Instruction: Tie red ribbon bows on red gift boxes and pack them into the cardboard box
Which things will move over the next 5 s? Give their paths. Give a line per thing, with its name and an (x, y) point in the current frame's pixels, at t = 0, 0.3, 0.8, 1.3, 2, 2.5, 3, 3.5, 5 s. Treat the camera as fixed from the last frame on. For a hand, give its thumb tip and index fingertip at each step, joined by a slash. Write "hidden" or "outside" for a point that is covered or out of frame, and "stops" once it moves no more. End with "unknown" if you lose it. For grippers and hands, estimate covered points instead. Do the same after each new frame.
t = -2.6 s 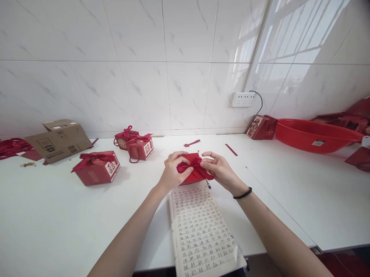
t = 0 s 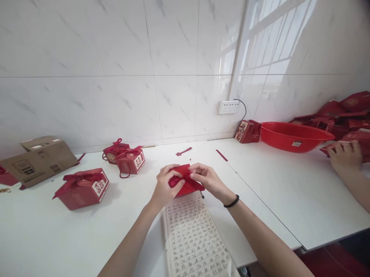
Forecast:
red gift box with ribbon bow: (184, 180) (185, 177) (182, 176) (173, 178) (181, 178) (207, 233) (212, 239) (213, 232) (219, 242)
pen with black grip: (202, 195) (202, 195) (202, 195) (204, 184) (245, 220) (253, 223) (242, 207) (258, 214) (267, 249)
left hand: (182, 179)/(182, 179) (180, 178)/(180, 179) (177, 179)/(179, 180) (169, 172)/(169, 173) (173, 166)/(174, 168) (209, 220)/(207, 220) (214, 226)/(210, 226) (216, 223)/(212, 227) (218, 239)/(219, 240)
right hand: (190, 174)/(188, 171) (191, 171)/(190, 170) (196, 167)/(194, 172) (200, 181)/(196, 176) (238, 211)/(240, 212) (251, 216)/(239, 218) (234, 213)/(229, 208) (240, 208)/(239, 208) (242, 246)/(238, 233)

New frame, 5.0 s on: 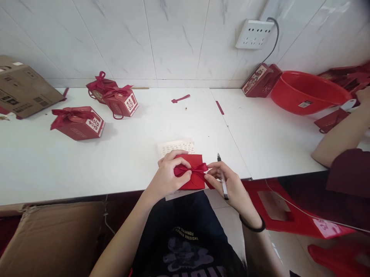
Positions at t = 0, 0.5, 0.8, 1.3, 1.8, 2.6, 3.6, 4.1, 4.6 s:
pen with black grip: (223, 177) (224, 190) (225, 192) (236, 198) (235, 198) (221, 172) (187, 193) (227, 205) (221, 169)
left hand: (190, 170)/(191, 171) (190, 169)/(191, 171) (190, 167)/(191, 170) (191, 166)/(191, 169) (191, 168)/(191, 168) (179, 164)/(175, 170) (178, 164)/(177, 165) (176, 162)/(177, 156) (177, 161)/(172, 169)
right hand: (205, 175)/(205, 168) (205, 185)/(216, 190) (210, 190)/(216, 195) (215, 192)/(226, 196) (214, 198)/(222, 193) (206, 165)/(211, 168) (178, 190)/(172, 187) (207, 195)/(206, 194) (207, 164)/(209, 164)

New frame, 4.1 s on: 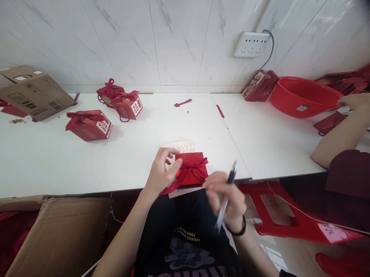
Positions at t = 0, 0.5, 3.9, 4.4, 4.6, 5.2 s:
red gift box with ribbon bow: (191, 169) (190, 169) outside hidden hidden hidden
pen with black grip: (226, 196) (221, 167) hidden (222, 170) (222, 169) (229, 157)
left hand: (179, 159)/(180, 155) (180, 159)/(176, 166) outside outside (142, 160)/(145, 146) (190, 154)/(199, 144)
right hand: (208, 189)/(207, 187) (208, 162)/(210, 162) unknown

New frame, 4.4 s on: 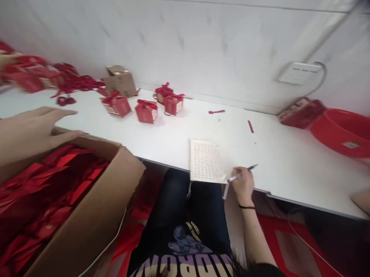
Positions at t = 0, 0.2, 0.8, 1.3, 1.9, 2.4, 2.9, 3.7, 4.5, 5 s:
red gift box with ribbon bow and white label: (146, 112) (146, 112) (146, 112) (146, 112) (146, 112) (146, 112) (146, 112) hidden (175, 134) (175, 135)
pen with black grip: (242, 174) (243, 172) (253, 162) (246, 165) (244, 163) (245, 163) (254, 169) (243, 161) (232, 166) (233, 167)
notebook with handwritten numbers: (207, 162) (207, 162) (211, 149) (210, 146) stops
left hand: (79, 133)/(78, 113) (185, 139)/(187, 131) (215, 152)/(224, 147) (229, 160)/(226, 147) (229, 159)/(227, 147) (229, 160)/(227, 147) (227, 152)/(225, 146) unknown
right hand: (236, 170)/(236, 170) (236, 169)/(235, 169) (240, 152)/(242, 155) (228, 155)/(233, 163) (229, 157)/(234, 163) (230, 157)/(236, 163) (237, 157)/(240, 168) (232, 151)/(227, 154) (231, 160)/(228, 161) (232, 161)/(230, 162)

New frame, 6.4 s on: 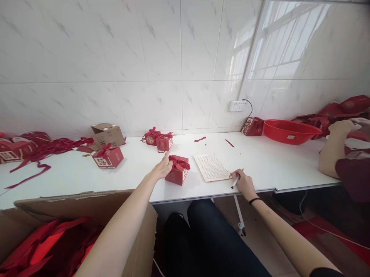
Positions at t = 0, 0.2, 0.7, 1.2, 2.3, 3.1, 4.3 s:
red gift box with ribbon bow and white label: (177, 169) (178, 170) (181, 173) (186, 175) (189, 173) stops
pen with black grip: (237, 179) (237, 179) (234, 179) (213, 178) (205, 167) (209, 177) (222, 180)
left hand: (172, 162)/(170, 153) (173, 162)/(171, 153) (178, 163)/(174, 156) (185, 167)/(181, 162) (188, 170)/(189, 171) (187, 172)/(187, 172) (182, 169)/(188, 168)
right hand: (233, 174)/(233, 176) (234, 174)/(233, 176) (231, 174)/(231, 176) (208, 170)/(209, 172) (196, 164)/(195, 159) (199, 171)/(202, 171) (206, 176)/(210, 172)

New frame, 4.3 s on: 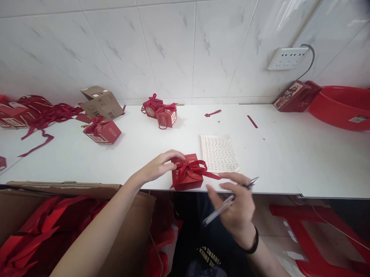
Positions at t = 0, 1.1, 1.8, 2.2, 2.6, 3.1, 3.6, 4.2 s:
pen with black grip: (230, 201) (191, 206) (216, 169) (215, 197) (245, 217) (212, 171) (211, 174) (209, 175)
left hand: (179, 165)/(187, 164) (188, 168)/(189, 169) (190, 168)/(188, 168) (191, 166)/(188, 169) (189, 164)/(186, 165) (180, 165)/(179, 167) (182, 161)/(182, 169) (184, 159)/(179, 168)
right hand: (208, 185)/(215, 185) (183, 193)/(182, 201) (208, 158)/(211, 161) (205, 182)/(210, 186) (222, 193)/(228, 196) (198, 161)/(202, 160) (198, 162)/(202, 163) (198, 163)/(201, 164)

